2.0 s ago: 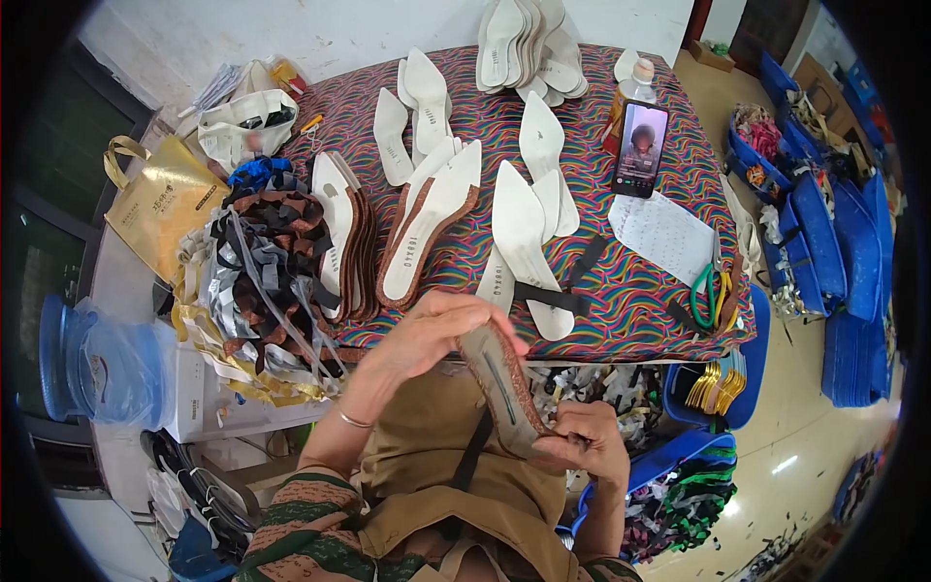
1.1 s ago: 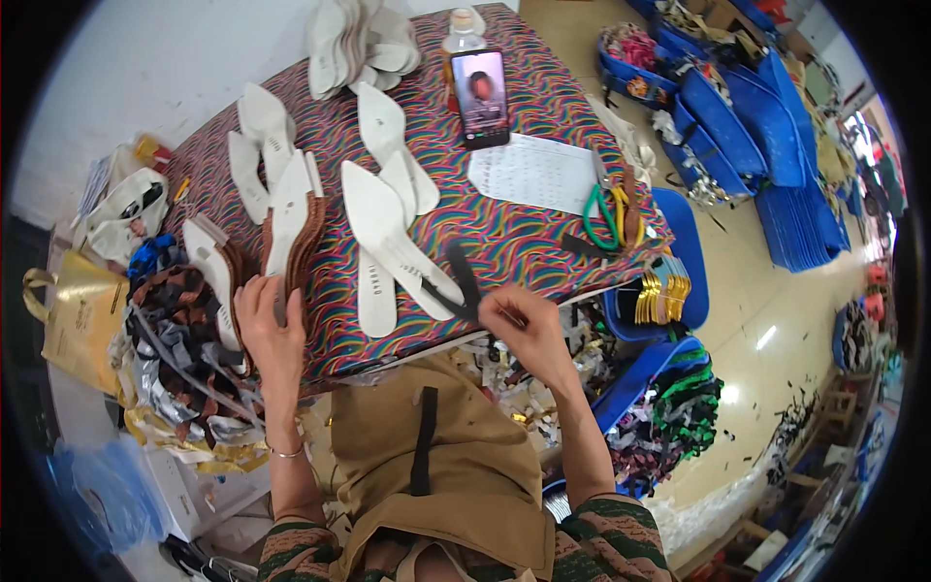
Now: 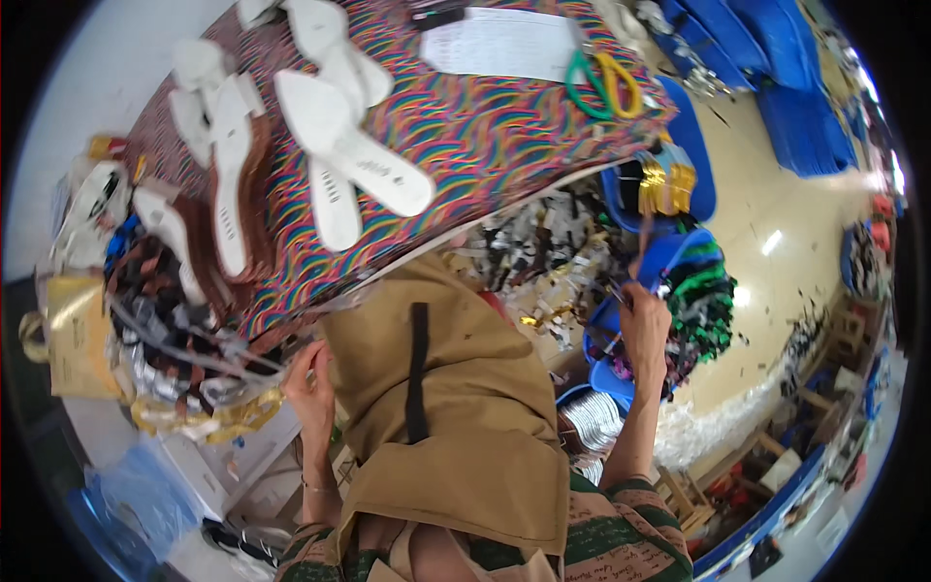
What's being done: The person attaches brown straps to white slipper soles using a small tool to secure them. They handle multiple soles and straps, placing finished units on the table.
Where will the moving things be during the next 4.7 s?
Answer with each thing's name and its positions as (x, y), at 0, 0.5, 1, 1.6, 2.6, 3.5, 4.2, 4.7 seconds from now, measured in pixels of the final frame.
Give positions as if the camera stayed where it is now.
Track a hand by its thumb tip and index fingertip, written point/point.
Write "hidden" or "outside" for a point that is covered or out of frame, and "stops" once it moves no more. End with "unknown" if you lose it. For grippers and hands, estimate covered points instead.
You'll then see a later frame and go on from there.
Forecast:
tangled bundle of brown straps: (163, 306) (163, 306) (176, 308) (181, 337) (175, 326) (116, 418) (177, 475) (159, 487)
small metal thread snips: (618, 294) (418, 316) (248, 309) (152, 297) hidden (203, 403) hidden hidden
left hand: (324, 353)/(324, 346) (280, 375)/(282, 366) (120, 291)/(105, 276) (155, 367)/(146, 358) (107, 308)/(110, 305) unknown
right hand: (629, 304)/(628, 293) (412, 321)/(393, 310) (245, 318)/(226, 312) (152, 316)/(141, 290) (224, 385)/(209, 388) (197, 408)/(166, 394) (290, 481)/(270, 476) (245, 401)/(216, 369)

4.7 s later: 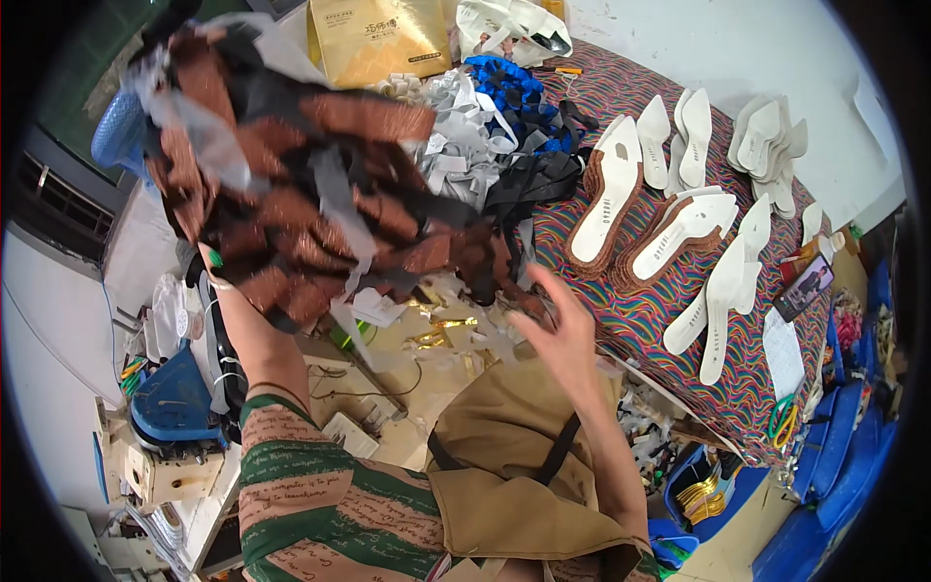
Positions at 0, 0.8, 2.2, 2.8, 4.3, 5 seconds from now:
tangled bundle of brown straps: (284, 182) (323, 114) (358, 136) (324, 140) (460, 241) (494, 234)
long brown strap with black backing: hidden (553, 262) (634, 314) (543, 390) hidden hidden
left hand: (209, 103)/(230, 80) (218, 13)/outside (293, 47)/(309, 25) (269, 38)/(300, 16) (397, 143)/(472, 112) (422, 229)/(463, 172)
right hand: (525, 315)/(541, 271) (637, 353)/(642, 343) (750, 493)/(746, 491) (691, 532)/(693, 533) (614, 265)/(607, 242) (514, 242)/(525, 226)

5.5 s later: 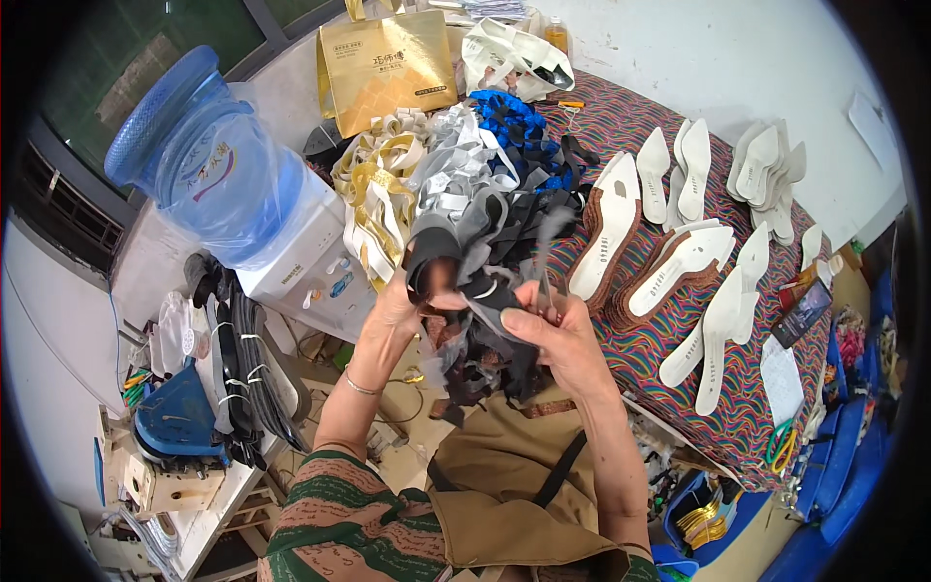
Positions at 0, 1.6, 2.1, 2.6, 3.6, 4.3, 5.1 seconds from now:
tangled bundle of brown straps: (468, 313) hidden (479, 107) stops
long brown strap with black backing: hidden (603, 438) (692, 538) (721, 508) (760, 470) (766, 437) (717, 482)
small metal thread snips: (548, 303) hidden hidden hidden (799, 511) (790, 492) hidden

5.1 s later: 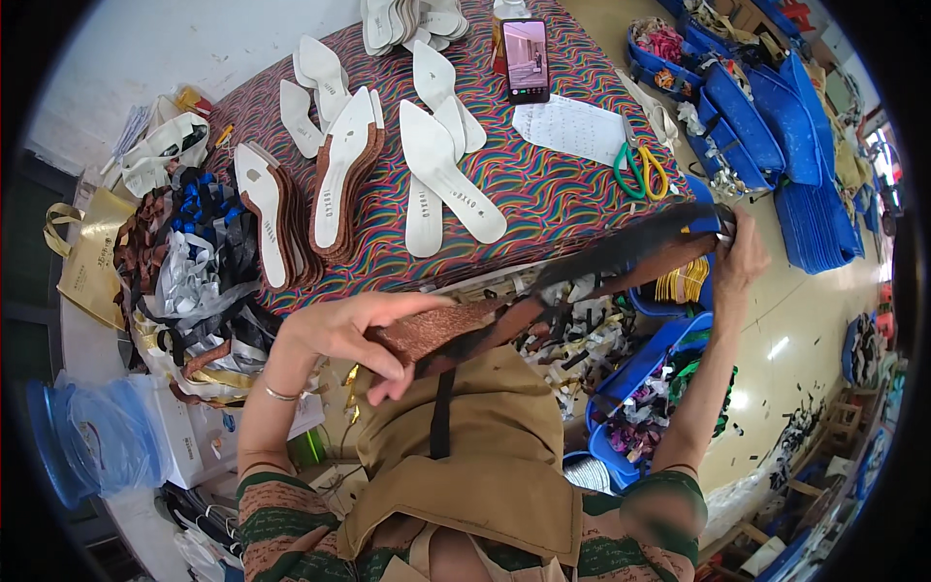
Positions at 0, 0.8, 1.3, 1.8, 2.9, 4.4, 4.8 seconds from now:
long brown strap with black backing: (553, 291) (508, 295) (464, 308) (407, 405) (355, 378) (370, 354) (432, 343)
left hand: (400, 370)/(452, 315) (327, 374)/(373, 326) (282, 385)/(271, 357) (306, 438)/(314, 429) (306, 418)/(303, 400) (304, 420)/(315, 380) (300, 408)/(307, 383)
right hand: (731, 218)/(733, 212) (727, 243)/(728, 235) (722, 265)/(724, 254) (544, 331)/(552, 313) (405, 371)/(391, 340) (497, 243)/(486, 232) (666, 216)/(659, 219)

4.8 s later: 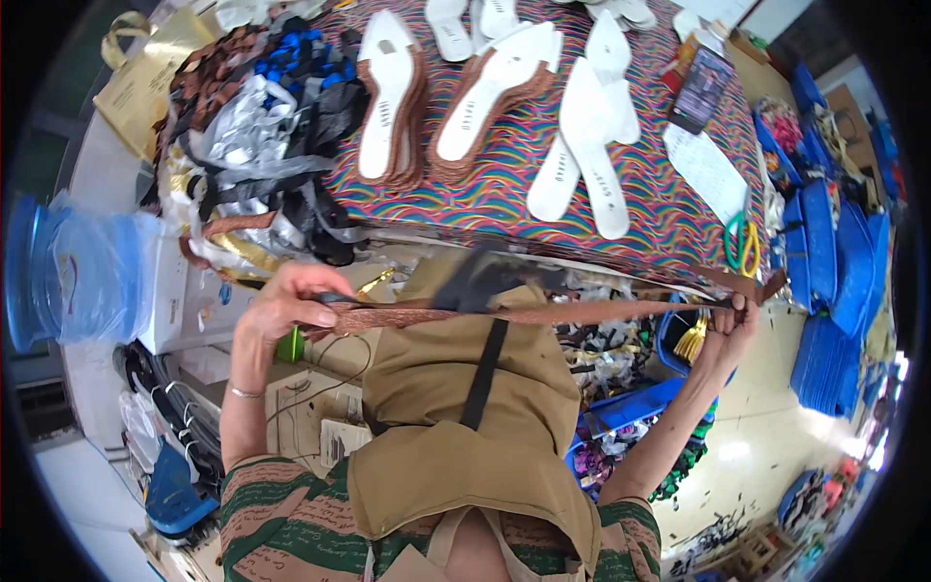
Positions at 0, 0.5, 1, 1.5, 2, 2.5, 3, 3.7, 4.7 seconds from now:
long brown strap with black backing: (516, 311) (475, 290) (425, 271) (439, 258) (468, 281) (464, 288) (470, 293) (488, 306) (483, 263)
small metal thread snips: hidden hidden (465, 314) (470, 324) (522, 286) (528, 280) (534, 344) (554, 285) (569, 291)
left hand: (337, 325)/(353, 298) (360, 312)/(371, 291) (402, 280)/(424, 238) (414, 276)/(431, 211) (447, 297)/(443, 205) (453, 307)/(453, 218) (458, 298)/(447, 217) (454, 312)/(484, 246) (478, 315)/(490, 274)
right hand: (750, 295)/(744, 294) (644, 309)/(648, 302) (425, 329)/(427, 299) (434, 317)/(445, 302) (484, 304)/(486, 298) (485, 286)/(484, 285) (500, 329)/(489, 291) (531, 301)/(521, 301) (526, 295)/(520, 285)

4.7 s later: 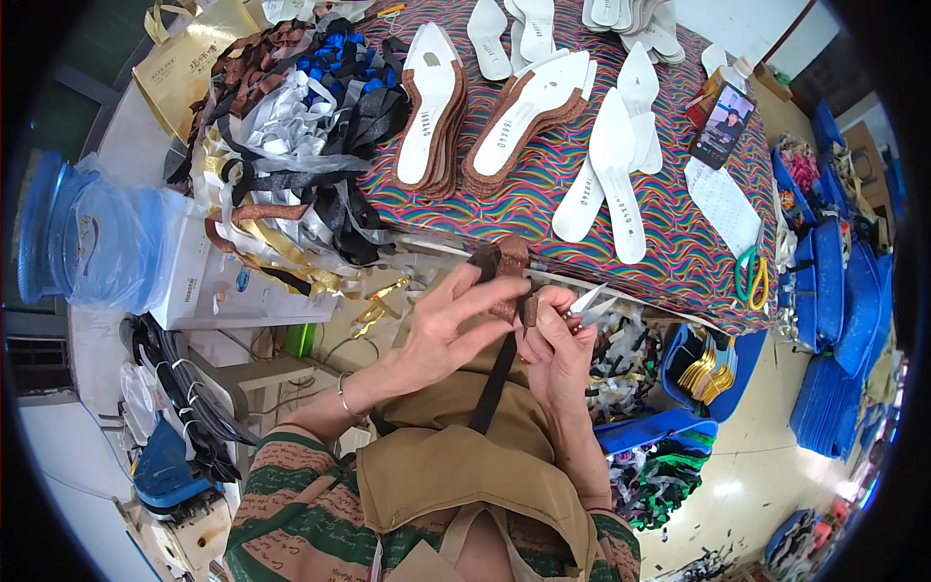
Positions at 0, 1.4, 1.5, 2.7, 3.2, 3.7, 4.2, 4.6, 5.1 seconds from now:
long brown strap with black backing: (509, 274) (581, 305) (577, 302) (653, 280) (667, 298) (643, 361) (609, 369) (624, 313) (618, 263)
small metal thread snips: (586, 307) (786, 406) (778, 393) (687, 328) (721, 307) (842, 404) (782, 341) (718, 291) (635, 239)
left hand: (499, 323)/(515, 284) (342, 303)/(340, 290) (379, 305)/(379, 292) (657, 266)/(656, 266) (656, 298)/(659, 293) (619, 370)/(628, 363) (576, 371)/(584, 367) (586, 244)/(595, 211) (580, 242)/(589, 201)
right hand: (547, 307)/(541, 298) (776, 392)/(780, 385) (756, 375)/(761, 368) (674, 289)/(691, 273) (691, 295)/(690, 289) (848, 370)/(844, 366) unknown

